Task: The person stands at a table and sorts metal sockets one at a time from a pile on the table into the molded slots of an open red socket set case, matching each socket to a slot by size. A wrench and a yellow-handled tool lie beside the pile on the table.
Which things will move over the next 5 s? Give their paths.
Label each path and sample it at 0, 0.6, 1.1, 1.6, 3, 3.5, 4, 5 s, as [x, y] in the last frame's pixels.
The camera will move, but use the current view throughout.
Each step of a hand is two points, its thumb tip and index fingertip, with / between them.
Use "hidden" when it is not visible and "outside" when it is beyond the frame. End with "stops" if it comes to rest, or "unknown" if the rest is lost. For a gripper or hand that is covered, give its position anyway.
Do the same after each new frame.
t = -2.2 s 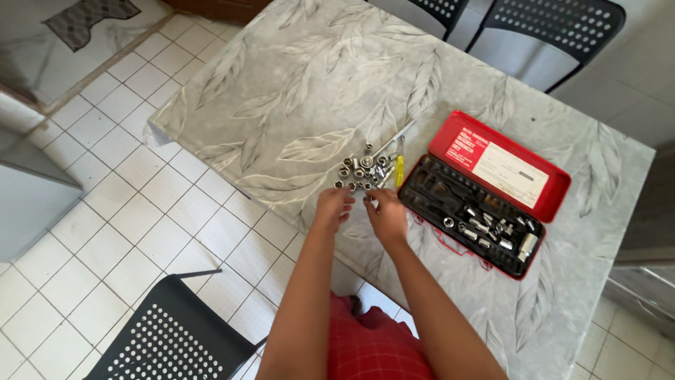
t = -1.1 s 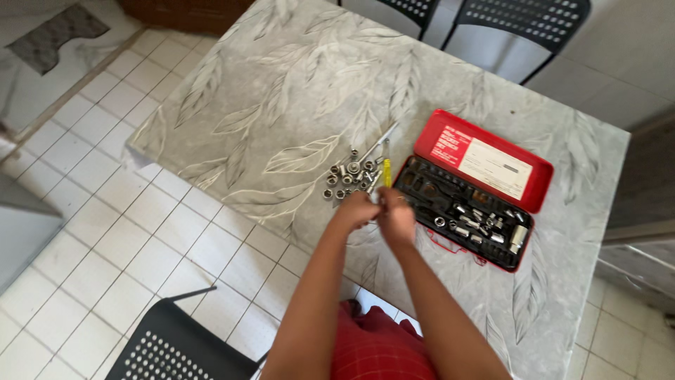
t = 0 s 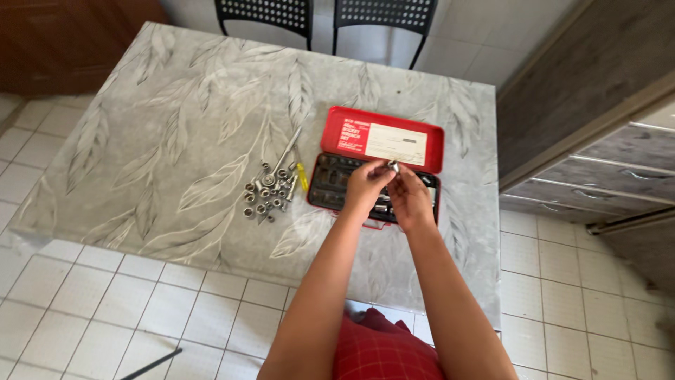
large chrome socket: [393, 166] [427, 152] [418, 147] [412, 145] [318, 166] [256, 220] [256, 226] [258, 215]
left hand: [393, 172]/[390, 162] [427, 161]/[424, 142] [417, 158]/[410, 142] [406, 156]/[406, 140] [323, 174]/[316, 162] [263, 224]/[251, 218] [262, 230]/[252, 221] [333, 187]/[332, 177]
right hand: [405, 170]/[398, 165] [435, 157]/[431, 147] [429, 149]/[435, 136] [406, 155]/[420, 135] [333, 166]/[322, 173] [269, 220]/[262, 217] [266, 224]/[261, 221] [352, 180]/[350, 172]

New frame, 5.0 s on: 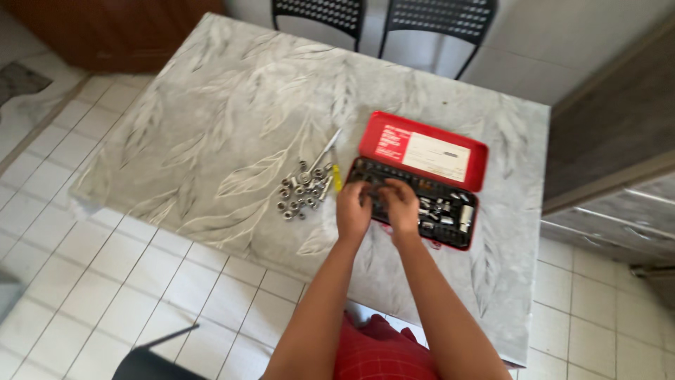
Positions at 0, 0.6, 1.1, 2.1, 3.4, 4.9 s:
chrome socket: hidden hidden [404, 198] [441, 168] [464, 185] [334, 210]
left hand: [366, 195]/[366, 185] [400, 213]/[394, 209] [401, 199]/[400, 193] [431, 175]/[426, 162] [460, 193]/[457, 161] [329, 206]/[331, 209]
right hand: [386, 190]/[385, 181] [449, 201]/[448, 193] [435, 203]/[435, 193] [437, 187]/[444, 171] [453, 189]/[463, 182] [337, 215]/[338, 206]

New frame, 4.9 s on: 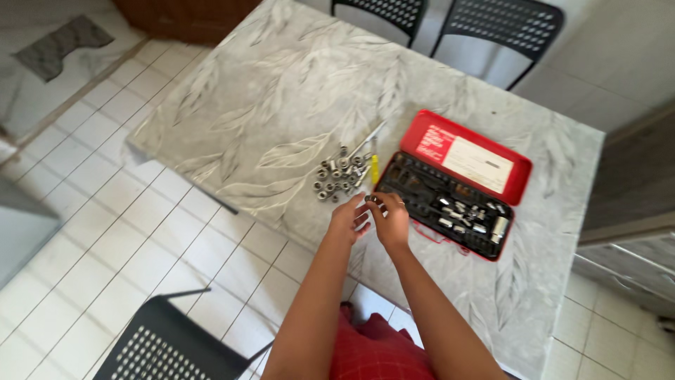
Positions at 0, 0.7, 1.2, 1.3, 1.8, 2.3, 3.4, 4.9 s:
chrome socket: [369, 198] [339, 203] stops
chrome socket: hidden hidden hidden hidden [445, 221] [442, 209] [497, 185] [495, 185]
left hand: [361, 196]/[362, 200] [310, 214]/[313, 215] [342, 196]/[346, 198] [364, 195]/[365, 197] [424, 202]/[425, 203] [434, 206]/[436, 210] [474, 181]/[479, 187] [487, 186]/[494, 180]
right hand: [370, 204]/[372, 196] [338, 209]/[342, 200] [379, 200]/[380, 186] [410, 202]/[413, 188] [445, 225]/[448, 218] [444, 215]/[449, 206] [486, 190]/[494, 183] [494, 192]/[501, 183]

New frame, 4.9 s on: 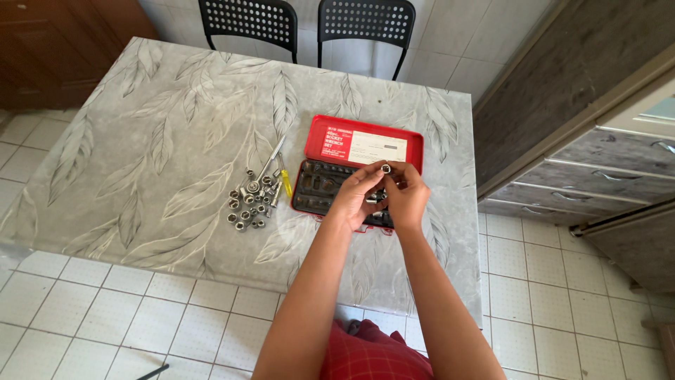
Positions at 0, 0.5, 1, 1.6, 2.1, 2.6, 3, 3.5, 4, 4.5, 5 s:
chrome socket: [386, 169] [363, 172] [305, 206] [267, 226] [266, 220] stops
chrome socket: hidden hidden hidden hidden hidden hidden [361, 201] [382, 161] [390, 152] [396, 154] [387, 155]
left hand: [379, 171]/[385, 164] [370, 173]/[369, 170] [301, 203]/[302, 205] [264, 238]/[265, 236] [251, 224]/[258, 228] [319, 195]/[322, 198] [346, 195]/[348, 194] [364, 175]/[362, 169] [390, 157]/[387, 145] [395, 161]/[392, 149] [384, 165]/[381, 150]
right hand: [387, 175]/[390, 165] [364, 181]/[371, 173] [304, 214]/[304, 202] [271, 230]/[271, 220] [277, 228]/[275, 213] [361, 204]/[353, 192] [360, 205]/[360, 196] [392, 161]/[387, 160] [399, 154]/[389, 154] [401, 159]/[393, 156] [389, 158]/[395, 152]

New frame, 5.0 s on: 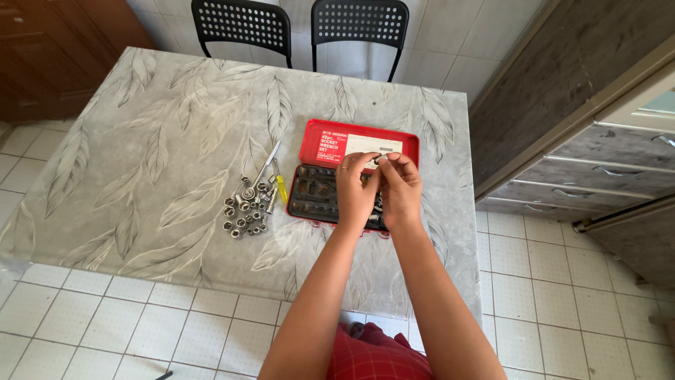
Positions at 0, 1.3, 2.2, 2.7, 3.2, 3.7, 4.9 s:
chrome socket: [382, 158] [389, 156] [379, 160] [334, 172] [267, 210] hidden [243, 233]
left hand: [379, 169]/[376, 154] [381, 170]/[384, 155] [381, 165]/[379, 154] [330, 189]/[325, 173] [247, 229]/[246, 226] [248, 254]/[247, 248] [285, 201]/[281, 194]
right hand: [384, 161]/[390, 155] [388, 160]/[393, 152] [393, 160]/[383, 156] [339, 173]/[339, 166] [273, 213]/[272, 205] [247, 245]/[240, 239] [336, 196]/[335, 184]

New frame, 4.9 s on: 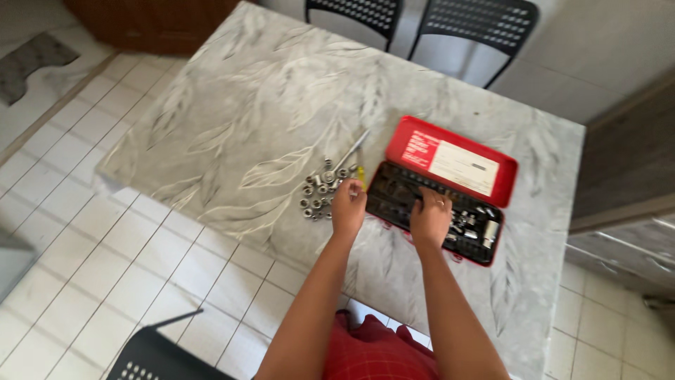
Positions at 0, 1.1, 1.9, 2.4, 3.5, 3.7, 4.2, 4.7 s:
chrome socket: hidden [474, 174] [523, 168] [530, 175] [532, 179] [530, 176] [532, 173] [536, 170]
left hand: [361, 191]/[360, 184] [463, 180]/[466, 165] [525, 179]/[523, 162] [523, 190]/[520, 173] [526, 186]/[525, 173] [528, 187]/[525, 173] [530, 184]/[531, 163] [542, 183]/[535, 154]
right hand: [416, 201]/[418, 189] [486, 176]/[477, 174] [532, 172]/[513, 173] [536, 178]/[547, 168] [525, 190]/[556, 167] [527, 189]/[559, 168] [530, 189]/[543, 167] [524, 189]/[531, 173]

